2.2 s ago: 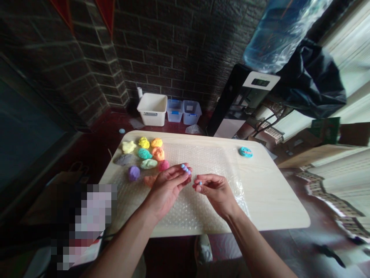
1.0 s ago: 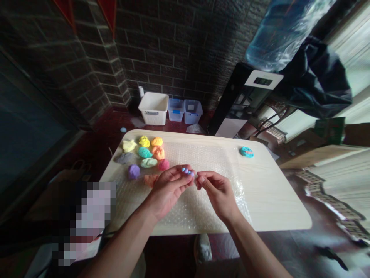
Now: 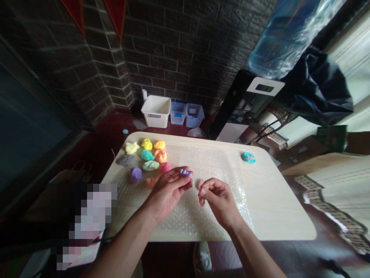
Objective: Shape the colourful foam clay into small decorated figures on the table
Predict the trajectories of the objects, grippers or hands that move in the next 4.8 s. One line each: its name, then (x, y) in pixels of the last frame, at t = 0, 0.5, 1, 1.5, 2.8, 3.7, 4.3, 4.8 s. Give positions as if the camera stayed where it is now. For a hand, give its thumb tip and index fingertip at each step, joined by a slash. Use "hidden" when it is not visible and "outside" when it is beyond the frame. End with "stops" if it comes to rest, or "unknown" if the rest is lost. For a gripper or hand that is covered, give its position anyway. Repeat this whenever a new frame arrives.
purple and blue beaded clay strip: (186, 172) (188, 176) (190, 178) (192, 179) (194, 181) stops
left hand: (191, 177)/(189, 170) (191, 177)/(189, 171) (192, 178)/(191, 173) (193, 180)/(193, 175) (196, 183)/(194, 178) (200, 187)/(198, 181) stops
right hand: (200, 189)/(202, 192) (202, 184)/(202, 187) (202, 181)/(201, 186) (200, 184)/(201, 186) (207, 183)/(204, 179) (201, 188)/(201, 186) stops

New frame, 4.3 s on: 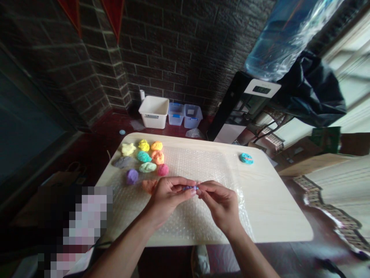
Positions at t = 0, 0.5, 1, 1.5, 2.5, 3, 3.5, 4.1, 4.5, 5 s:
purple and blue beaded clay strip: (191, 188) (191, 186) (191, 186) (194, 186) (195, 187) (197, 188) (199, 185) stops

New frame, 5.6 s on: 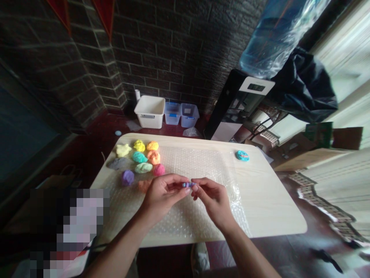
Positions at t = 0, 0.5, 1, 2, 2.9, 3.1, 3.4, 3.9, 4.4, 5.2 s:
purple and blue beaded clay strip: (188, 185) (183, 192) (183, 199) stops
small pale green clay piece: hidden (168, 190) (168, 189) (170, 186) (184, 186) (199, 184) (198, 184) (192, 191) (188, 188) (189, 187)
left hand: (192, 189)/(190, 182) (167, 176)/(169, 174) (165, 177)/(174, 176) (168, 187)/(174, 185) (185, 182)/(184, 182) (182, 181)/(183, 184) (184, 187)/(185, 194) (186, 187)/(187, 193) (189, 189)/(188, 188) (189, 185)/(190, 192)
right hand: (193, 188)/(191, 183) (187, 196)/(185, 193) (187, 202)/(185, 202) (198, 183)/(195, 187) (190, 196)/(184, 190) (195, 188)/(195, 185) (198, 182)/(200, 184) (189, 191)/(189, 188) (188, 196)/(188, 193) (192, 188)/(191, 191)

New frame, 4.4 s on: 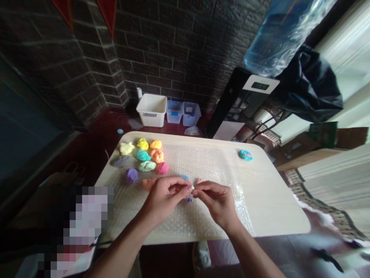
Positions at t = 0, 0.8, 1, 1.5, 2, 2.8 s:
right hand: (193, 194)/(193, 192) (197, 187)/(196, 190) (195, 189)/(193, 187) (196, 193)/(191, 189) (198, 188)/(197, 189) (197, 191)/(190, 186)

